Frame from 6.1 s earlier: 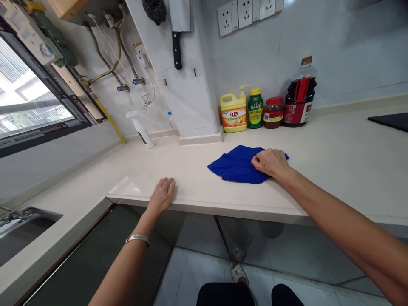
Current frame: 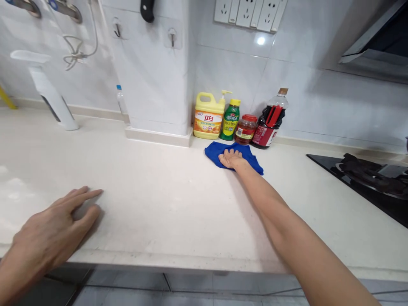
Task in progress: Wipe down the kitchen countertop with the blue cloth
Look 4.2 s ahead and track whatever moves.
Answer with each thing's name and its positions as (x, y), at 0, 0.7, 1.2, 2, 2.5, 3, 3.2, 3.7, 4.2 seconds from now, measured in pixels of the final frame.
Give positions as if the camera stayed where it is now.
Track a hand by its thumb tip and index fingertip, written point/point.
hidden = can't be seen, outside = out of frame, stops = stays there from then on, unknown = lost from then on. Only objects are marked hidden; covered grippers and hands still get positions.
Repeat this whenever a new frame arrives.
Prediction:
blue cloth: (233, 157) (198, 178) (202, 201) (275, 218) (182, 213) (145, 198) (146, 200) (212, 205) (252, 180)
left hand: (93, 204)/(96, 194) (94, 205)/(100, 194) (93, 206)/(102, 193) (97, 203)/(104, 191) (98, 207)/(107, 194) (87, 199)/(92, 187) (87, 199)/(92, 187) (81, 203)/(97, 202) (88, 206)/(97, 196)
right hand: (220, 154)/(226, 153) (185, 179)/(191, 170) (192, 189)/(197, 182) (249, 217)/(238, 198) (149, 220)/(153, 198) (90, 205)/(112, 186) (93, 209)/(112, 190) (183, 207)/(183, 190) (229, 171)/(230, 165)

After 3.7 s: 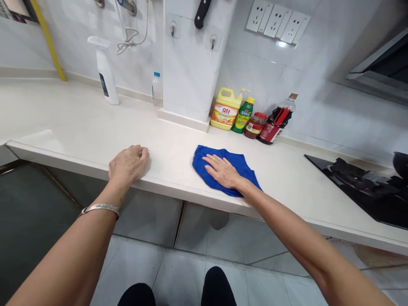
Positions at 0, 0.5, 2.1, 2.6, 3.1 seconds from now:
blue cloth: (224, 170) (255, 163) (220, 173) (221, 174) (223, 175)
right hand: (205, 167)/(203, 159) (238, 153)/(239, 150) (193, 169)/(191, 160) (195, 169)/(192, 163) (197, 170)/(195, 162)

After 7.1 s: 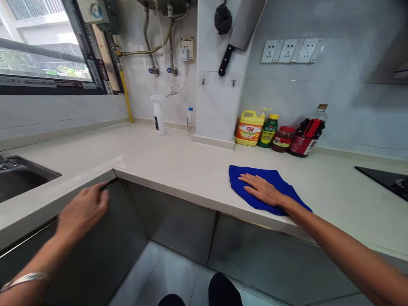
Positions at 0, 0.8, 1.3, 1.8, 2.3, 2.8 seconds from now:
blue cloth: (265, 190) (296, 199) (252, 186) (267, 189) (318, 196) (348, 213)
left hand: (109, 189)/(106, 184) (184, 163)/(186, 171) stops
right hand: (244, 188)/(239, 180) (275, 194)/(265, 185) (233, 185)/(226, 178) (251, 188)/(242, 181) (296, 183)/(295, 179) (326, 201)/(317, 192)

